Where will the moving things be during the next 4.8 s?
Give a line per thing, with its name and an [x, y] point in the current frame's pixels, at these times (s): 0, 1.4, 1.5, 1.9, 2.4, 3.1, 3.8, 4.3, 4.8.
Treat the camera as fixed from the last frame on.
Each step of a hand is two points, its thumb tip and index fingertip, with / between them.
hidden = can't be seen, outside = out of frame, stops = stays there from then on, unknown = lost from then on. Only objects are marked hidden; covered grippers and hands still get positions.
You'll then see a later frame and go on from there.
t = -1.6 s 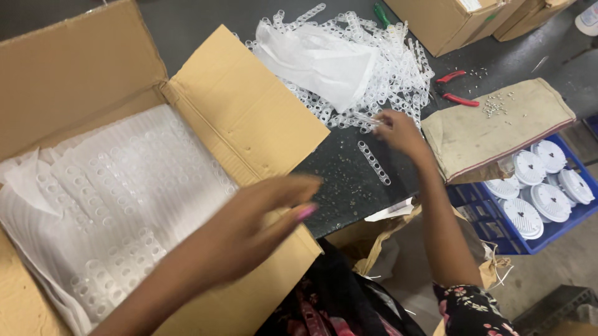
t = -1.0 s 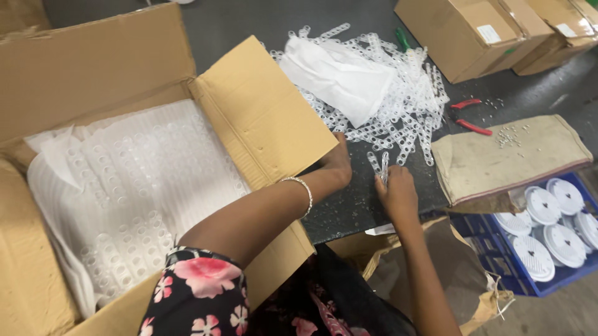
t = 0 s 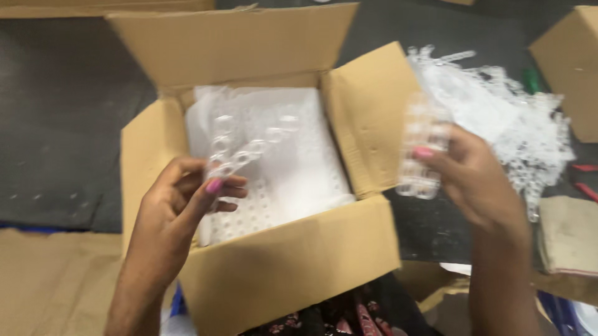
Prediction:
small stack of clear plastic strips: [422, 149] [268, 207] [268, 207] [268, 207] [268, 207] [268, 207] hidden hidden hidden
clear perforated plastic strip: [257, 147] [235, 164] [253, 167] [294, 139] [309, 173] hidden hidden hidden hidden
clear perforated plastic strip: [221, 147] [213, 172] [219, 164] [254, 156] [261, 160] [284, 165] [310, 184] hidden hidden
left hand: [222, 178]/[224, 170] [216, 195]/[216, 192] [224, 188]/[226, 188] [251, 163]/[251, 163] [257, 176]/[254, 174] [282, 168]/[278, 172] [287, 214]/[297, 183] [293, 213]/[307, 175] [293, 212]/[310, 174]
right hand: [422, 153]/[414, 139] [277, 183]/[284, 179] [268, 176]/[259, 156] [287, 143]/[295, 131] [306, 163]/[307, 162] [297, 171]/[293, 154] [316, 175]/[307, 164] [459, 132]/[460, 134] [488, 173]/[499, 174]

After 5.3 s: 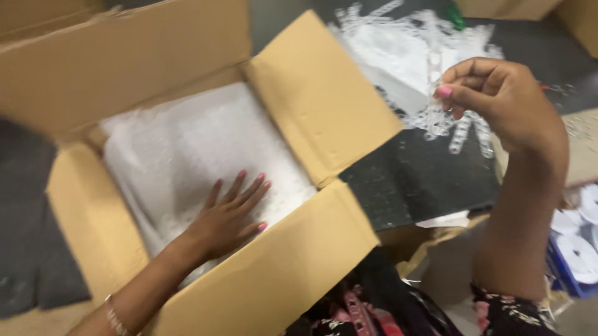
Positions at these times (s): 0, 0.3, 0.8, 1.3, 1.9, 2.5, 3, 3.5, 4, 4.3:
clear perforated plastic strip: [435, 82] [263, 169] [279, 168] [280, 183] [279, 181] [279, 178] [277, 181] [278, 181] [266, 191] [266, 191]
right hand: [441, 94]/[438, 87] [274, 177]/[277, 164] [288, 175]/[283, 169] [289, 176]/[285, 171] [296, 180]/[291, 175] [293, 181]/[286, 184] [284, 191]/[278, 181] [286, 187]/[285, 185] [264, 177]/[267, 170] [325, 179]/[317, 178]

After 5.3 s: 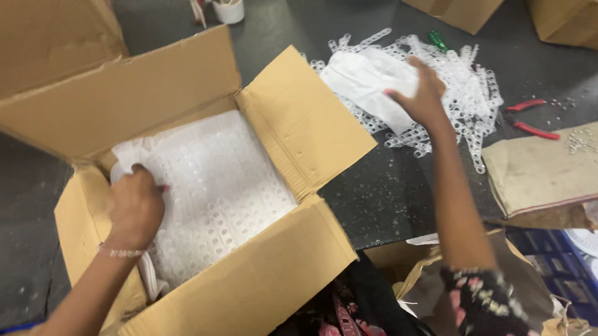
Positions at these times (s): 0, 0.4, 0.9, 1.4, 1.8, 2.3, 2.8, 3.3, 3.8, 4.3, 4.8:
white foam sheet: [369, 84] [360, 61] [338, 55] [267, 104] [202, 181] [194, 192] [216, 190] [206, 192] [207, 193] [206, 192] [222, 188]
left hand: [161, 183]/[140, 175] [231, 174]/[216, 144] [281, 121]/[287, 115] [221, 120]/[221, 99] [126, 184]/[134, 149] [122, 201]/[53, 156] [214, 205]/[190, 167] [227, 231]/[201, 186] [241, 222]/[214, 171] [249, 222]/[235, 164] [252, 219]/[235, 162]
right hand: [387, 93]/[410, 60] [382, 67]/[381, 59] [356, 67]/[357, 56] [238, 213]/[233, 196] [258, 114]/[263, 82] [249, 139]/[230, 110] [253, 148]/[233, 117] [235, 167]/[203, 140] [237, 203]/[233, 154] [267, 210]/[261, 181] [250, 145]/[249, 132]

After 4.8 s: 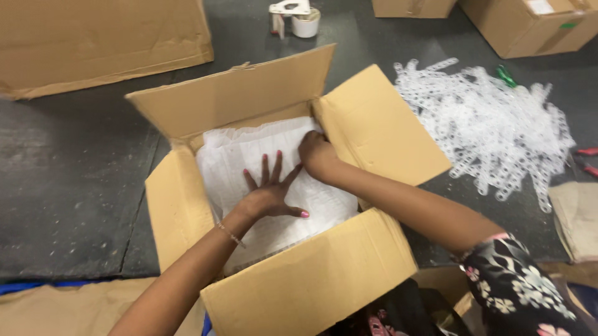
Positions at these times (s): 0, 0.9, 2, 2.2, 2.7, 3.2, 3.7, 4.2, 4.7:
large handful of clear plastic strips: hidden [530, 119] [528, 121] [523, 118] [522, 115] [533, 113] [543, 104] [557, 107] [566, 73]
right hand: [309, 152]/[311, 140] [506, 125]/[560, 110] [522, 137]/[538, 105] [518, 140]/[537, 106] [514, 137]/[529, 99] [527, 121]/[536, 98] [539, 116]/[557, 87] [550, 99]/[554, 86] [557, 66]/[544, 38]

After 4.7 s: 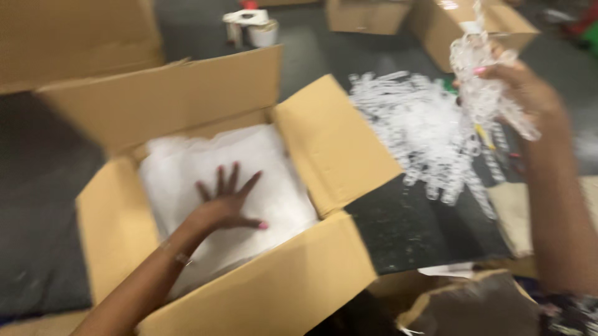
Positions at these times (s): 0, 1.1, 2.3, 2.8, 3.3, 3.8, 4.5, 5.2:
large handful of clear plastic strips: [486, 82] [174, 273] stops
left hand: [266, 232]/[257, 175] [202, 204]/[190, 192] [165, 161]/[162, 161] [255, 138]/[253, 139] [215, 175]/[205, 167] [207, 232]/[209, 210] [247, 223]/[243, 228] [249, 195]/[235, 197]
right hand: [481, 76]/[469, 53] [219, 200]/[210, 184] [252, 130]/[253, 130] [254, 129]/[250, 128] [234, 184]/[248, 182] [219, 202]/[235, 200] [287, 197]/[282, 179] [262, 199]/[268, 191]

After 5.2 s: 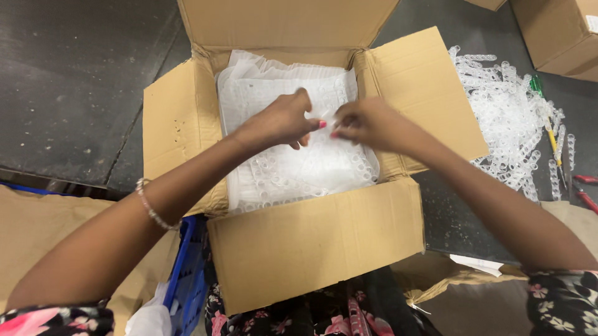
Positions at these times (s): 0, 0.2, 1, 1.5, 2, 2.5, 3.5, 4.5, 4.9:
left hand: [319, 127]/[302, 125] [323, 161]/[305, 158] [302, 103]/[290, 109] [309, 102]/[296, 107] [274, 124]/[258, 119] [250, 128]/[250, 123] [262, 125]/[248, 114] [257, 138]/[247, 129] [252, 130]/[235, 111]
right hand: [334, 135]/[340, 129] [354, 136]/[364, 126] [339, 119]/[354, 123] [319, 101]/[329, 108] [322, 155]/[349, 168] [312, 163]/[349, 170] [327, 151]/[344, 150] [267, 136]/[278, 146] [275, 84]/[294, 100]

